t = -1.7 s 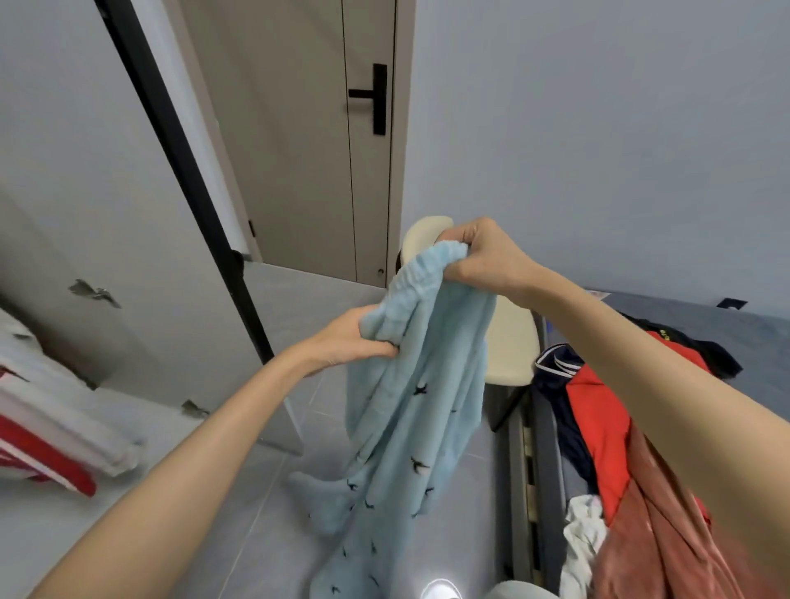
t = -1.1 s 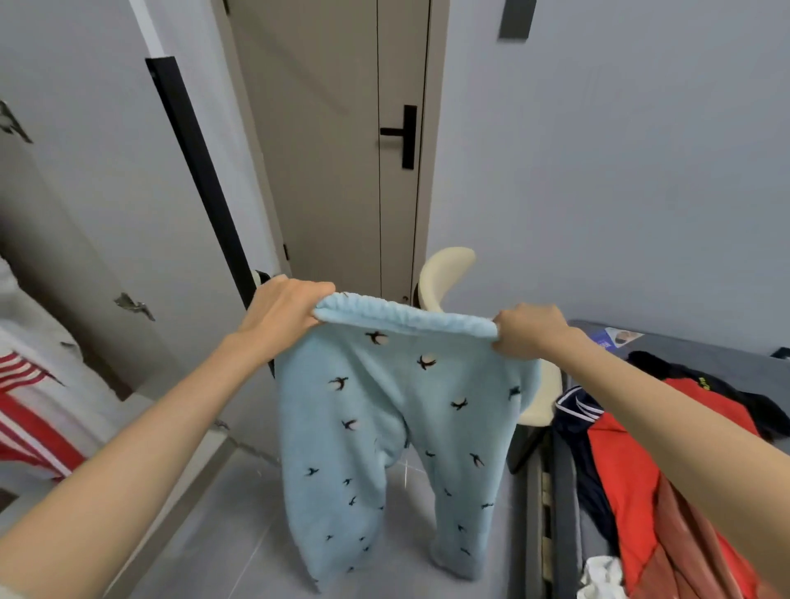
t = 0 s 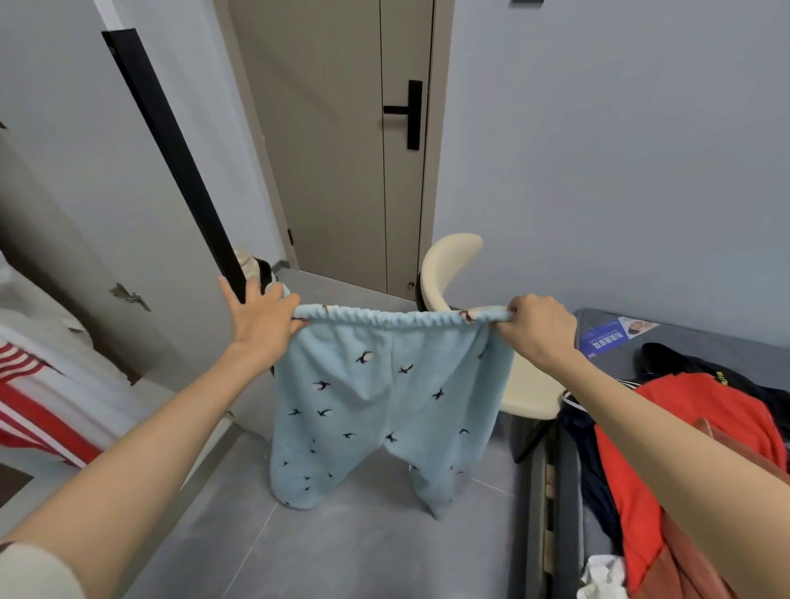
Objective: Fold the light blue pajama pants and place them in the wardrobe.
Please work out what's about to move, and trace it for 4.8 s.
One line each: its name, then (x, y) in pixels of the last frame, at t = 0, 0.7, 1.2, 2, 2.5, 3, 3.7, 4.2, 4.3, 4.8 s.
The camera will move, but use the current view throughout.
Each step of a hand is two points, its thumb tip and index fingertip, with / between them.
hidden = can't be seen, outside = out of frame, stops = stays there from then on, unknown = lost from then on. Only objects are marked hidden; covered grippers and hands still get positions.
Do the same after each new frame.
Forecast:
light blue pajama pants: (386, 393) (421, 391) (438, 442) (439, 419) (476, 426) (489, 440) (531, 427) (579, 402) (585, 390) (590, 392)
left hand: (306, 318)/(287, 310) (370, 319)/(379, 332) (436, 355)/(440, 358) (468, 329)/(479, 354) (441, 375)/(449, 355) (474, 352)/(458, 351) (535, 313)/(531, 308) (576, 300)/(601, 247) (559, 269)/(582, 224) (533, 278)/(560, 266)
right hand: (502, 317)/(521, 327) (456, 313)/(462, 326) (459, 369)/(463, 356) (466, 377)/(494, 346) (534, 344)/(529, 326) (577, 368)/(565, 360) (586, 387)/(597, 355) (672, 311)/(664, 301) (670, 288)/(658, 269) (668, 314)/(672, 296)

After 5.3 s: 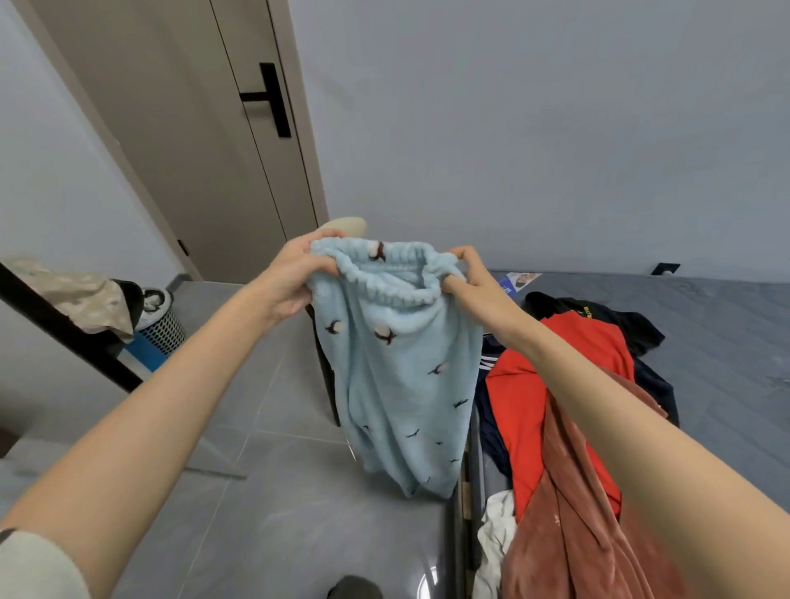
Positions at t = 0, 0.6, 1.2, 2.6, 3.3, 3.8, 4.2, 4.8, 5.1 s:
light blue pajama pants: (401, 364) (381, 321) (396, 243) (413, 302) (413, 308) (412, 310) (413, 279) (411, 310) (409, 303)
left hand: (345, 270)/(350, 245) (336, 227)/(349, 216) (365, 184)/(379, 176) (405, 294)/(406, 292) (406, 283)/(400, 266) (394, 292)/(395, 289) (395, 245)/(399, 240) (389, 299)/(399, 291) (406, 289)/(397, 295)
right hand: (441, 280)/(443, 268) (432, 236)/(419, 226) (445, 200)/(434, 191) (440, 294)/(436, 292) (431, 290)/(433, 275) (437, 290)/(437, 285) (445, 248)/(441, 240) (453, 303)/(439, 294) (425, 294)/(429, 293)

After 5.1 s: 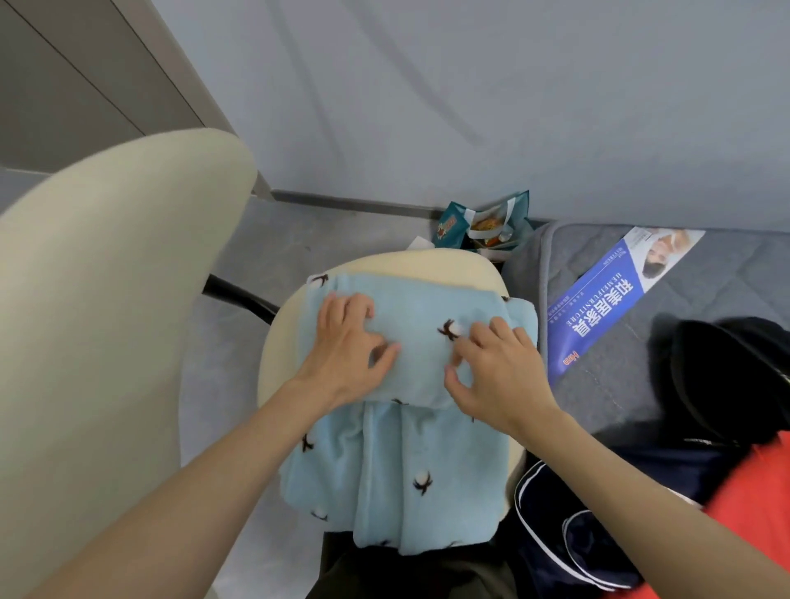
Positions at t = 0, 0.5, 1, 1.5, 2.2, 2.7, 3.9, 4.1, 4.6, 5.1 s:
light blue pajama pants: (405, 401) (410, 403) (403, 410) (415, 387) (424, 397) (421, 408) (432, 324) (427, 361) (425, 398) (427, 396)
left hand: (397, 348)/(373, 360) (393, 360)/(395, 310) (381, 344)/(393, 289) (388, 309)/(381, 264) (369, 369)/(398, 310) (414, 337)/(407, 299) (373, 303)/(395, 247) (394, 404)/(397, 326) (414, 364)/(382, 320) (396, 362)/(328, 327)
right hand: (450, 369)/(460, 359) (436, 363)/(432, 322) (442, 361)/(443, 305) (459, 315)/(464, 271) (476, 388)/(466, 317) (443, 352)/(449, 306) (490, 308)/(485, 265) (457, 419)/(456, 327) (440, 377)/(480, 329) (457, 378)/(514, 340)

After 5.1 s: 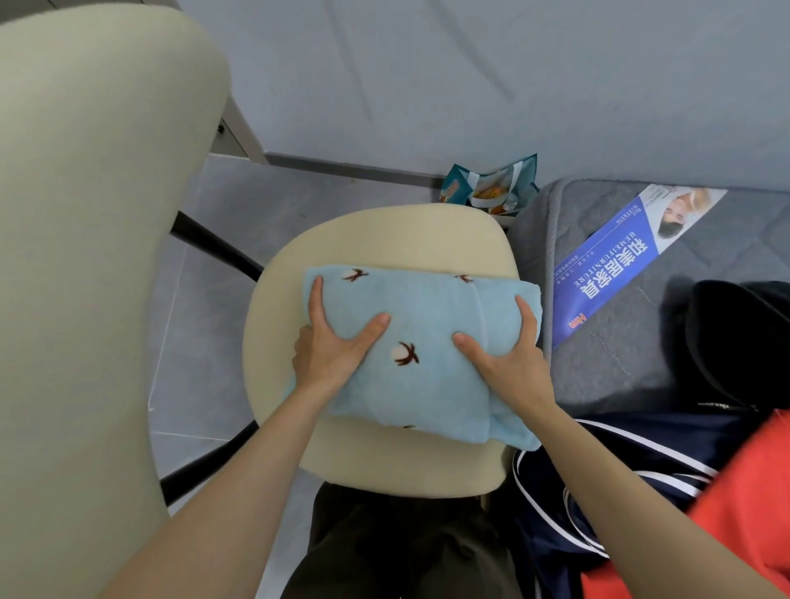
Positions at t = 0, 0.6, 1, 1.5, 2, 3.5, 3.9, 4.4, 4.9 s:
light blue pajama pants: (422, 352) (428, 363) (492, 492) hidden hidden hidden hidden hidden hidden
left hand: (389, 313)/(317, 277) (386, 305)/(310, 258) (414, 404)/(289, 263) unknown
right hand: (455, 332)/(518, 295) (481, 343)/(538, 306) (623, 491)/(708, 365) unknown

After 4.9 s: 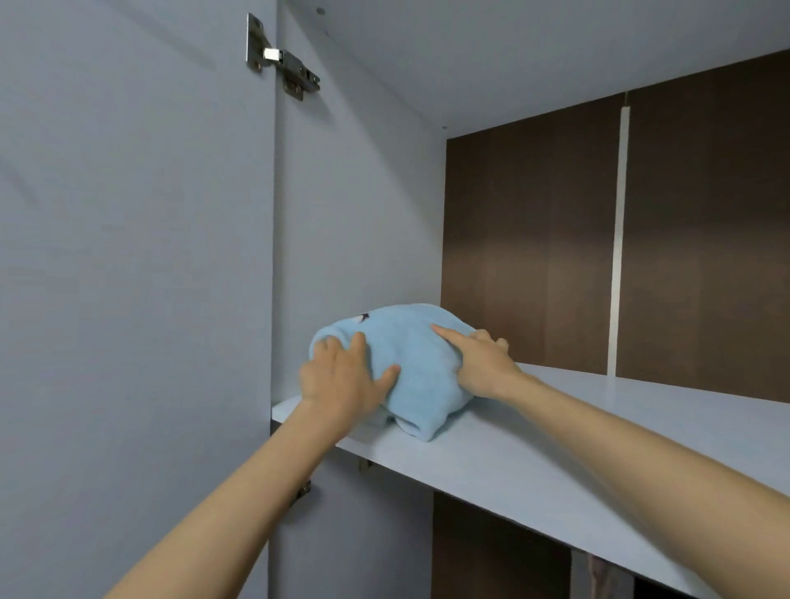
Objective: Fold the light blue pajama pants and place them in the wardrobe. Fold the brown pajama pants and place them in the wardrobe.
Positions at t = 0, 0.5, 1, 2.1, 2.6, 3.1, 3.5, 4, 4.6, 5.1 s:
light blue pajama pants: (401, 367) (412, 356) (419, 355) (271, 393) (271, 393) hidden hidden hidden hidden hidden
left hand: (395, 360)/(356, 337) (383, 360)/(361, 345) (394, 331)/(387, 310) (454, 518)/(488, 438) unknown
right hand: (462, 361)/(432, 324) (412, 332)/(409, 318) (452, 335)/(437, 317) outside unknown

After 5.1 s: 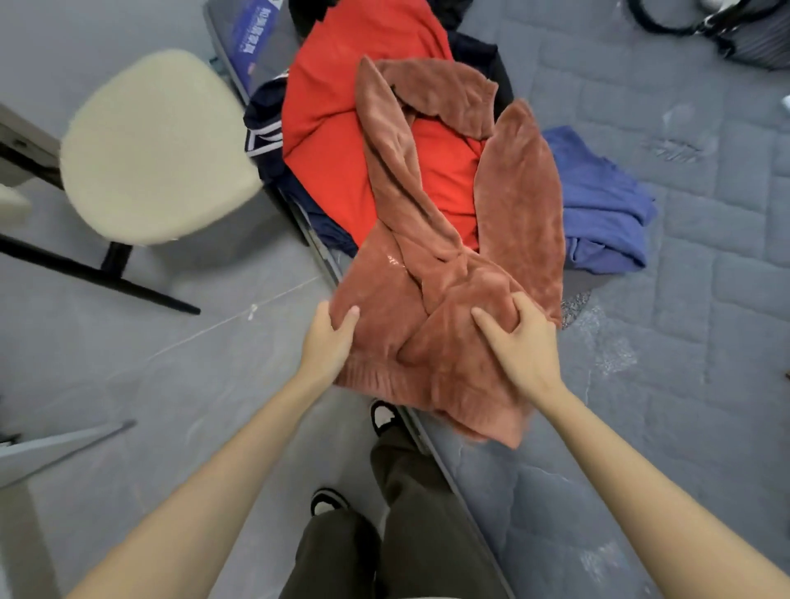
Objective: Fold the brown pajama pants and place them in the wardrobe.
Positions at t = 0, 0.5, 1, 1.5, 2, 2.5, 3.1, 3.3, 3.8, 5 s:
brown pajama pants: (444, 284) (358, 305) (149, 312) outside outside hidden hidden outside outside outside
left hand: (354, 303)/(350, 305) (152, 296)/(163, 248) unknown
right hand: (475, 308)/(493, 318) (219, 448)/(234, 364) outside unknown

